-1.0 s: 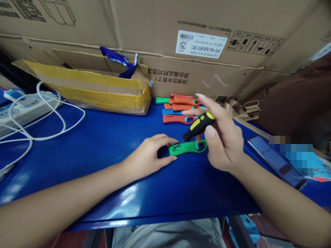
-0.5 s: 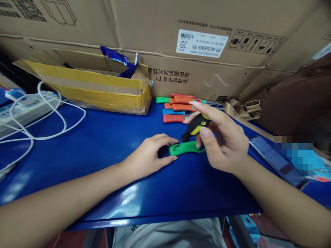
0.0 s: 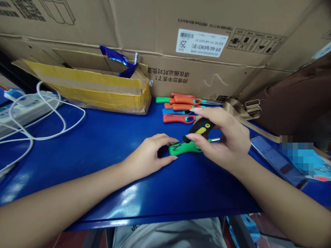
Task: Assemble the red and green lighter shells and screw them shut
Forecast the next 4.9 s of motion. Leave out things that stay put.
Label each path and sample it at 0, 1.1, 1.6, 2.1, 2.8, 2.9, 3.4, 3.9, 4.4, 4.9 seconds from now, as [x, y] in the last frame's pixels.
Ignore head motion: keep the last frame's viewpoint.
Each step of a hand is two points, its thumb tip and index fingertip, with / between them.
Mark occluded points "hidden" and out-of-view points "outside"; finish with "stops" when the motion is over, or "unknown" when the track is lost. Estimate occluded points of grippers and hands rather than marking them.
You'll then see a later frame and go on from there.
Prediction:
right hand: [191, 135]/[191, 108] [192, 137]/[187, 112] [199, 131]/[188, 103] [194, 136]/[188, 109] [193, 137]/[184, 120] [191, 136]/[187, 119] [198, 133]/[184, 106] [192, 134]/[185, 110] [193, 136]/[183, 110] [195, 135]/[184, 107]

